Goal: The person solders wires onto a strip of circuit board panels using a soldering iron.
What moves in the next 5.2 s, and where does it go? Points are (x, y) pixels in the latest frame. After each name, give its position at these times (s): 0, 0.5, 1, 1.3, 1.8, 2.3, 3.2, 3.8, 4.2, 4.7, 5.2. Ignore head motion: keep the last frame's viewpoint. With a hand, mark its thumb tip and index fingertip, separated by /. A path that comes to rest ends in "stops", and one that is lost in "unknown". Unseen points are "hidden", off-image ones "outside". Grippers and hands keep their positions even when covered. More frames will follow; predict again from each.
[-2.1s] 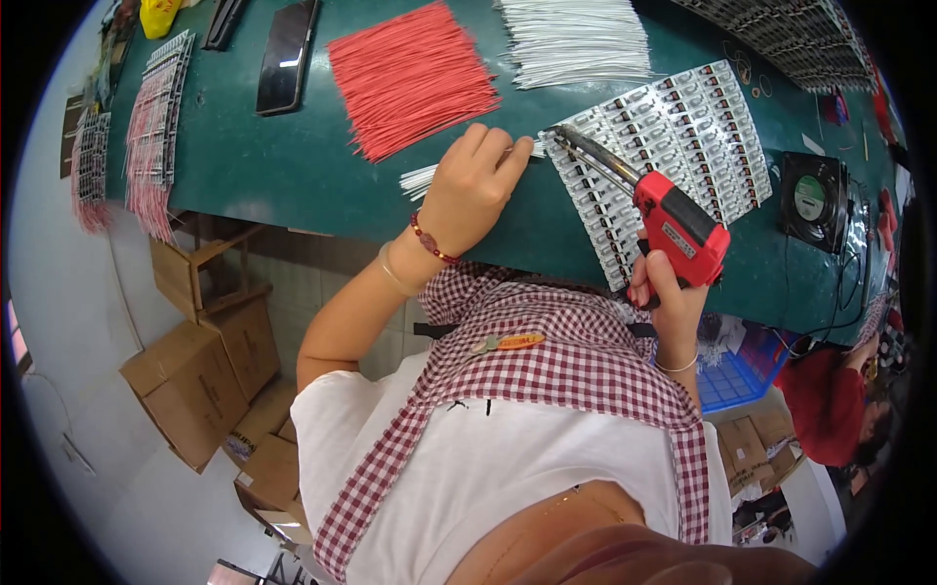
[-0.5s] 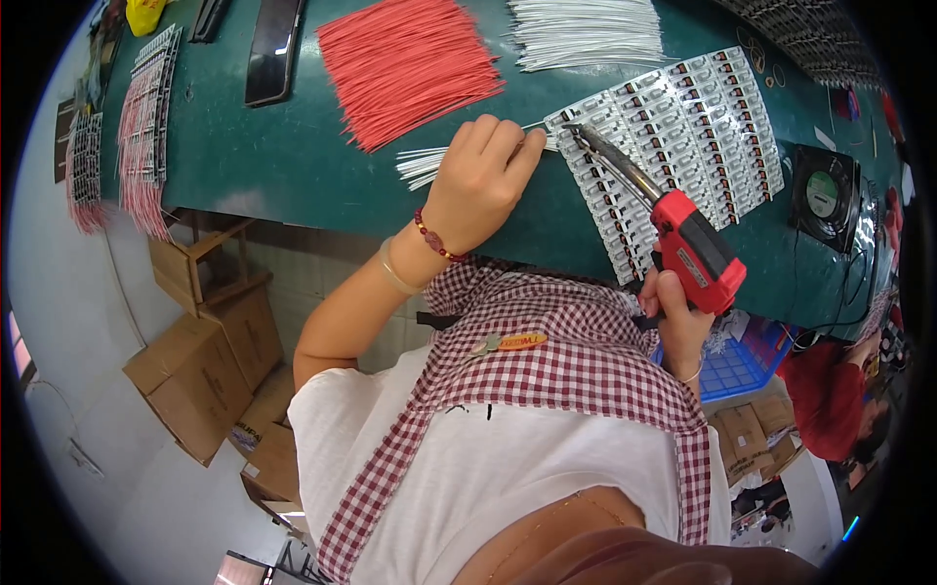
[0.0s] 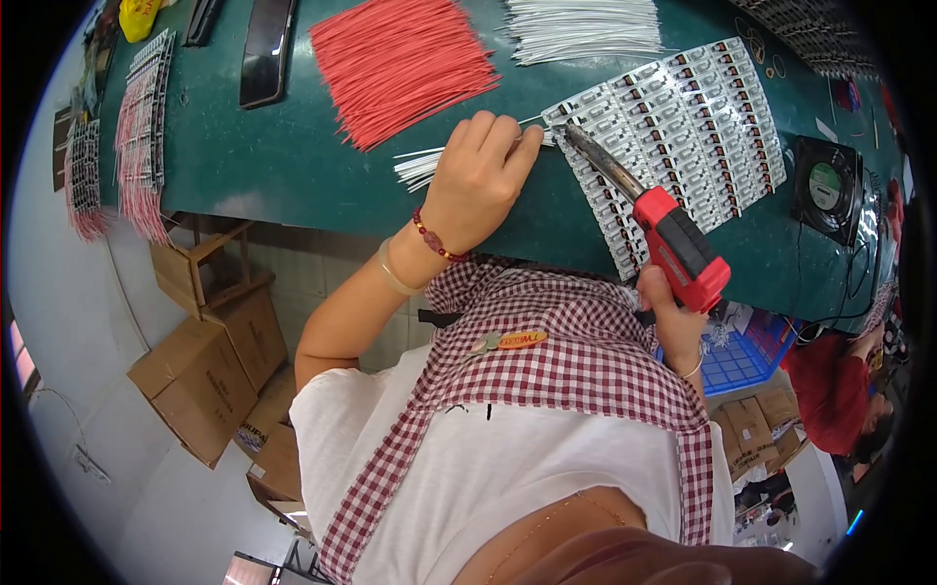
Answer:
red soldering gun: (668, 231) (689, 241) (675, 246) (678, 246) (688, 250) (680, 258) (674, 265) (693, 274) (672, 274) (678, 278) (666, 280)
small bunch of white wires: (427, 167) (430, 172) (435, 175) (435, 175) (435, 175) (441, 177) (441, 179) (443, 186) (449, 190) stops
left hand: (518, 153)/(534, 130) (522, 162)/(535, 136) (526, 167)/(541, 140) (525, 164)/(543, 141) (527, 169)/(543, 142) (525, 174)/(553, 152) (533, 180)/(548, 155) (533, 185)/(559, 163) stops
right hand: (635, 274)/(648, 254) (662, 276)/(663, 243) (649, 283)/(655, 263) (652, 283)/(660, 256) (657, 286)/(665, 255) (653, 294)/(659, 271) (637, 302)/(646, 288) (665, 312)/(666, 272) (641, 310)/(650, 282) (641, 313)/(648, 295) (637, 314)/(645, 293)

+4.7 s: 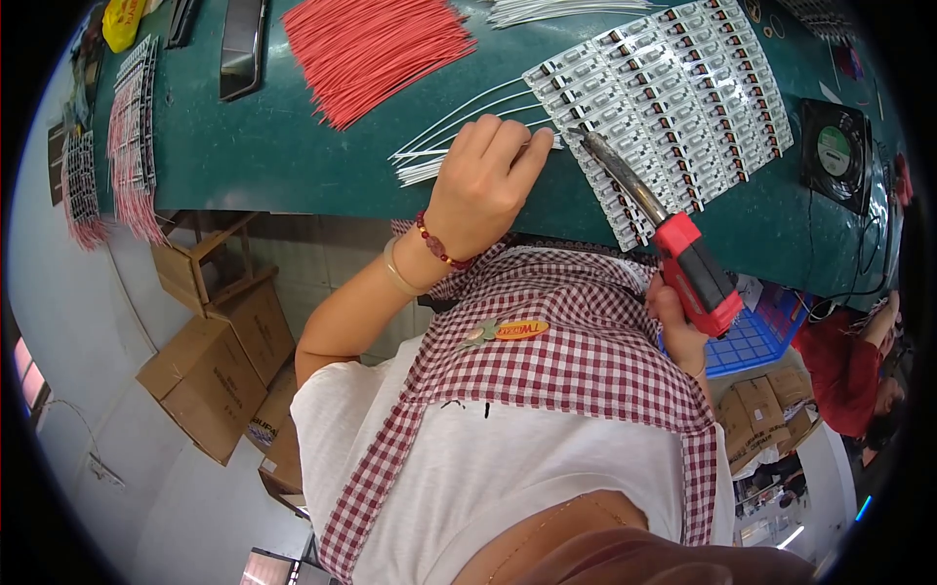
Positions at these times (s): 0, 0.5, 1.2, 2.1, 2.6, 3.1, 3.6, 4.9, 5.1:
red soldering gun: (684, 252) (670, 254) (672, 244) (869, 265) (870, 310) (883, 237) (803, 202) (682, 250) (679, 252)
small bunch of white wires: (430, 168) (430, 169) (429, 169) (335, 220) (371, 204) (572, 239) (579, 250) (442, 181) (441, 182)
left hand: (519, 156)/(548, 132) (519, 154)/(545, 133) (527, 161)/(539, 133) (392, 181)/(404, 161) (364, 219)/(367, 203) (560, 243)/(559, 236) (575, 257)/(572, 247) (536, 166)/(550, 143) (538, 167)/(551, 144)
right hand: (645, 290)/(652, 270) (641, 290)/(649, 268) (640, 286)/(645, 267) (862, 278)/(856, 262) (862, 306)/(861, 277) (873, 251)/(864, 211) (795, 222)/(772, 192) (654, 282)/(656, 253) (653, 285)/(656, 262)

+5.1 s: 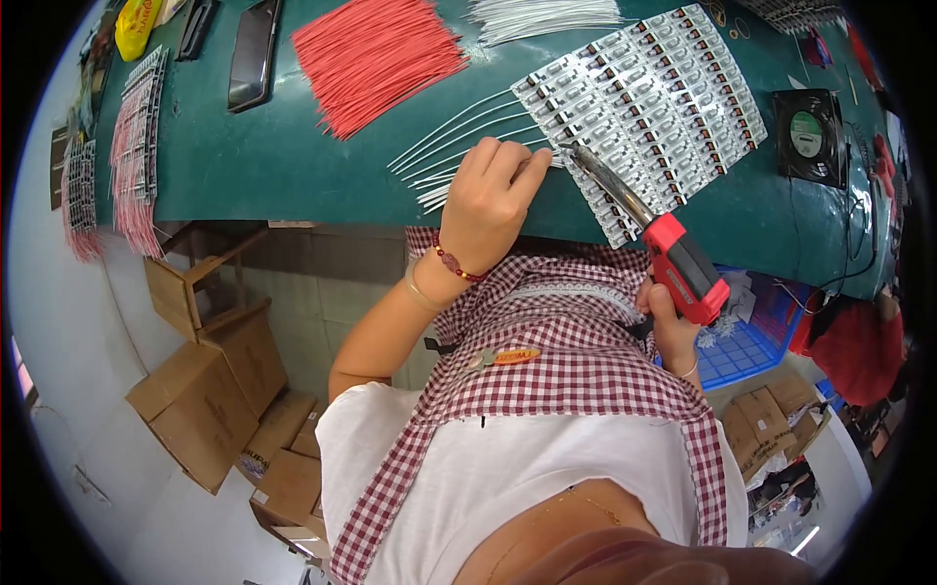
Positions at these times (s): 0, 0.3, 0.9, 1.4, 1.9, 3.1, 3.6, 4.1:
red soldering gun: (672, 252) (662, 257) (673, 258) (676, 258) (664, 259) (660, 271) (679, 276) (670, 282)
left hand: (530, 176)/(542, 153) (530, 175)/(541, 153) (520, 175)/(541, 156) (521, 175)/(539, 155) (518, 173)/(540, 153) (524, 179)/(550, 162) (524, 178)/(548, 161) (536, 191)/(557, 172)
right hand: (649, 285)/(650, 265) (634, 289)/(636, 282) (644, 291)/(647, 265) (644, 291)/(651, 259) (634, 292)/(637, 279) (629, 303)/(632, 290) (641, 307)/(641, 294) (636, 312)/(639, 298)

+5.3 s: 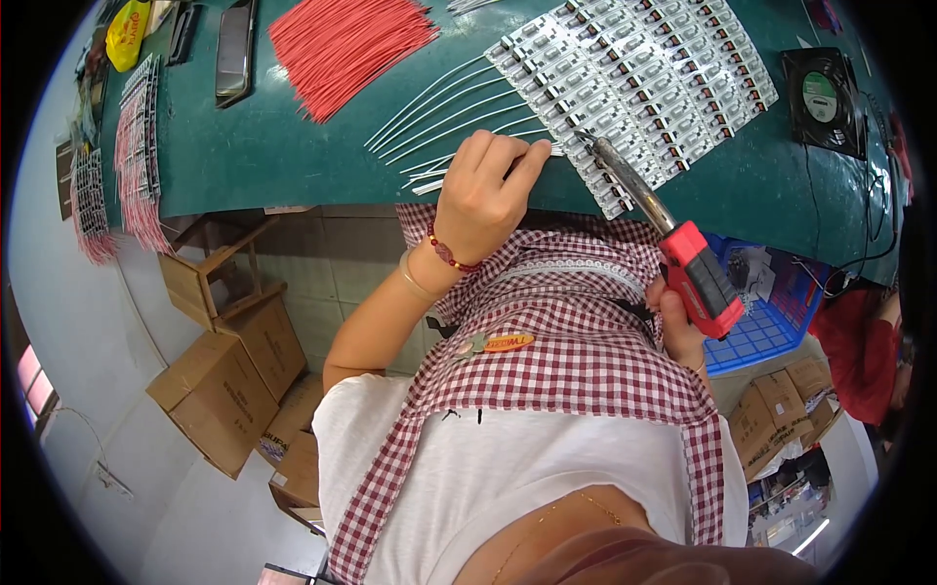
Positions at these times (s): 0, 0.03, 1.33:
red soldering gun: (690, 260) (690, 261) (678, 277)
right hand: (649, 290)/(653, 277) (650, 290)/(654, 277) (642, 306)/(646, 294)

